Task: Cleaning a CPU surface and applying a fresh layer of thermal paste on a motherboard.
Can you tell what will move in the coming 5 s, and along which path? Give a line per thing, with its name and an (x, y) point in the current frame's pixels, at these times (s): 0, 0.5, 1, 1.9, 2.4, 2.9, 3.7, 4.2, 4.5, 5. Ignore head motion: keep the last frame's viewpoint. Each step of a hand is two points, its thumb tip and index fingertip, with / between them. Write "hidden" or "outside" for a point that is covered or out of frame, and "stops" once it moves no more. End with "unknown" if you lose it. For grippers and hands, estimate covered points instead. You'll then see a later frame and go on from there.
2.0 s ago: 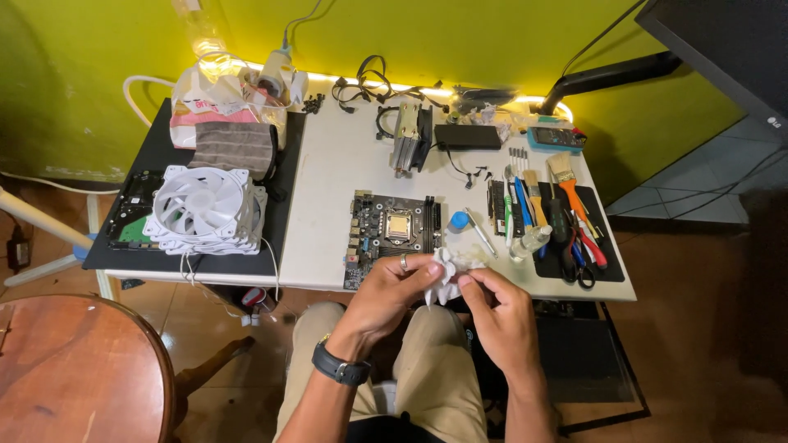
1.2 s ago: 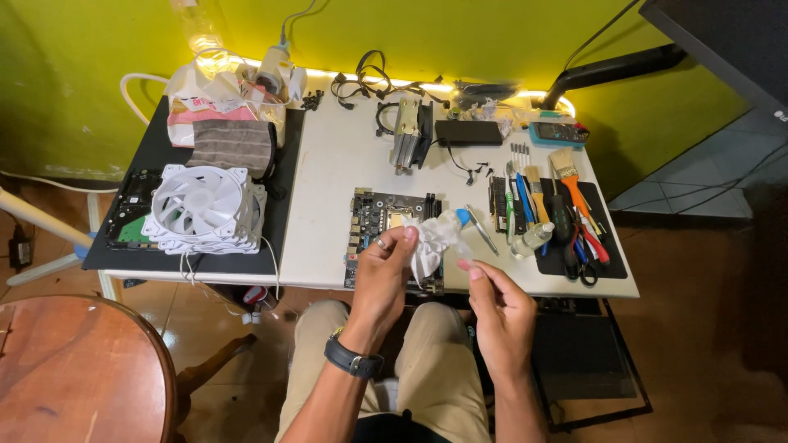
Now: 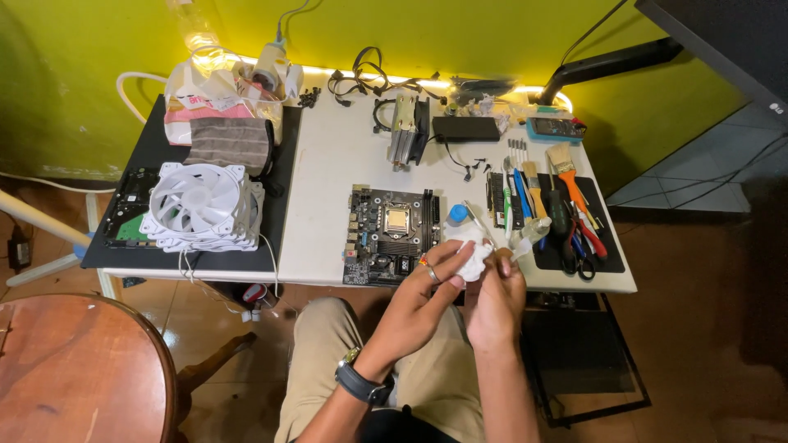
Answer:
crumpled white tissue: (470, 256) (436, 244) (443, 250) (446, 261) (428, 260) (422, 258) (426, 265) (429, 262) (418, 253) (431, 261)
small translucent plastic spatula: (521, 250) (483, 259) hidden hidden hidden hidden (456, 258) (448, 258) (466, 257) (458, 269)
left hand: (455, 282)/(472, 245) (433, 260)/(424, 249) (445, 269)/(438, 249) (444, 266)/(445, 247) (429, 250)/(431, 257) (429, 247)/(408, 270) (421, 249)/(438, 247) (435, 261)/(444, 263) (410, 250)/(421, 243) (421, 261)/(436, 246)
right hand: (481, 245)/(498, 271) (489, 263)/(474, 280) (460, 261)/(453, 279) (461, 273)/(457, 281) (437, 279)/(440, 284) (436, 278)/(439, 288) (470, 273)/(456, 278) (448, 276)/(447, 270) (476, 273)/(471, 268) (449, 279)/(442, 267)

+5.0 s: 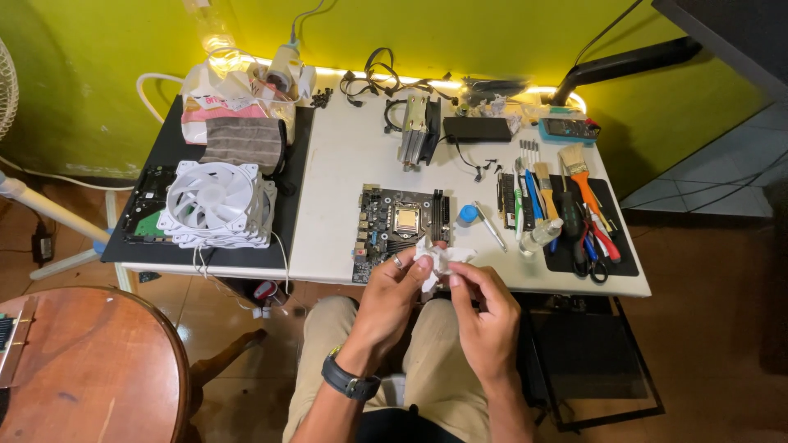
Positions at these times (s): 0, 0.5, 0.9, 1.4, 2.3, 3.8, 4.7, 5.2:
crumpled white tissue: (438, 261) (430, 262) (433, 248) (448, 263) (442, 267) (448, 274) (444, 258) (436, 249)
small translucent plastic spatula: (466, 269) (457, 280) (462, 266) hidden hidden hidden hidden (484, 265)
left hand: (428, 261)/(444, 246) (429, 255)/(441, 263) (423, 248)/(426, 242) (439, 271)/(450, 250) (427, 260)/(439, 246) (444, 270)/(436, 259) (434, 275)/(436, 241) (419, 257)/(425, 232)
right hand: (456, 279)/(450, 267) (477, 280)/(461, 274) (474, 275)/(458, 264) (471, 272)/(462, 259) (462, 273)/(458, 269) (462, 280)/(462, 275) (473, 283)/(465, 276) (488, 285)/(482, 278)

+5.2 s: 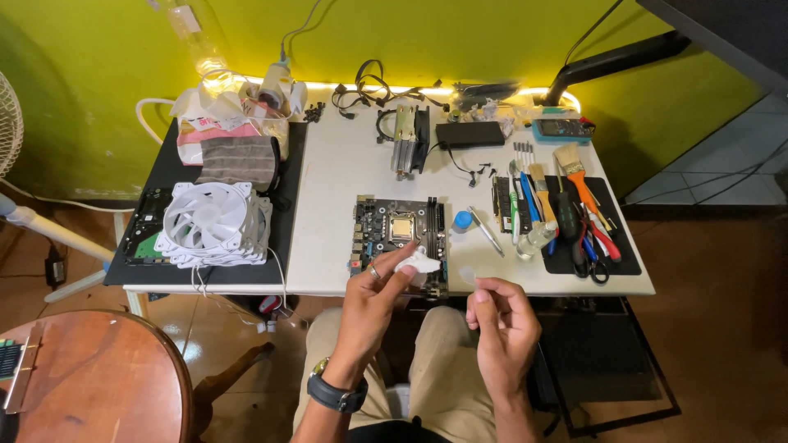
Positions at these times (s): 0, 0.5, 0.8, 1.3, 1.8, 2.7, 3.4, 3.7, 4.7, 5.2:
crumpled white tissue: (419, 263) (389, 255) (353, 221) (330, 200) (312, 183) (304, 193) stops
small translucent plastic spatula: (475, 274) (469, 278) (462, 305) (455, 334) (447, 333) (487, 228) (477, 228) (490, 240) (539, 288) (534, 287)
small thermal paste jar with blue lid: (462, 220) (462, 220) (462, 220) (462, 220) (462, 220) (462, 220) (463, 222) (465, 223) (521, 277) (515, 276)
left hand: (410, 269)/(415, 244) (389, 259)/(383, 241) (356, 216)/(357, 214) (337, 173)/(351, 165) (299, 199)/(315, 179) (346, 229)/(334, 241) (329, 238)/(350, 247) (363, 246)/(365, 267) (525, 283)/(533, 257) (520, 280)/(545, 266)
right hand: (480, 295)/(474, 287) (480, 291)/(473, 288) (472, 293)/(465, 291) (466, 340)/(461, 337) (457, 341)/(451, 340) (478, 226)/(482, 207) (464, 231)/(477, 209) (459, 229)/(475, 208) (512, 291)/(536, 262) (514, 289)/(535, 261)

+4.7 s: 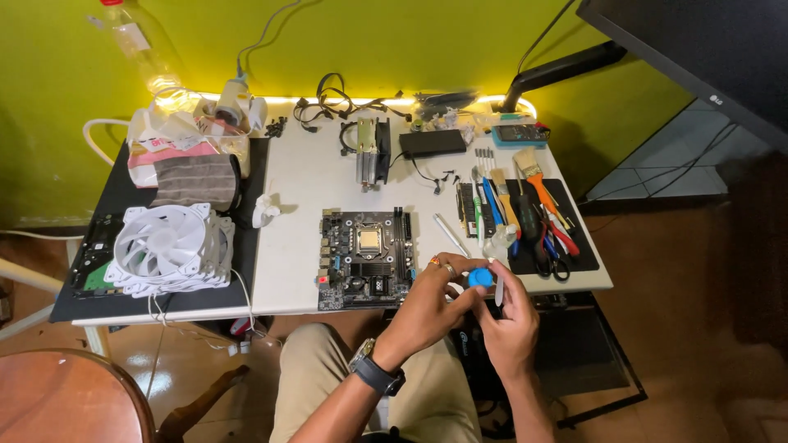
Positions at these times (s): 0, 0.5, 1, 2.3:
small translucent plastic spatula: (499, 290) (495, 289) hidden (483, 295)
small thermal paste jar with blue lid: (480, 281) (475, 281) hidden (459, 283)
left hand: (482, 288)/(489, 261) (479, 284)/(501, 268) (484, 261)/(454, 279) (463, 298)/(463, 259)
right hand: (474, 295)/(494, 265) (477, 292)/(495, 264) (459, 288)/(487, 261) (445, 297)/(487, 266)

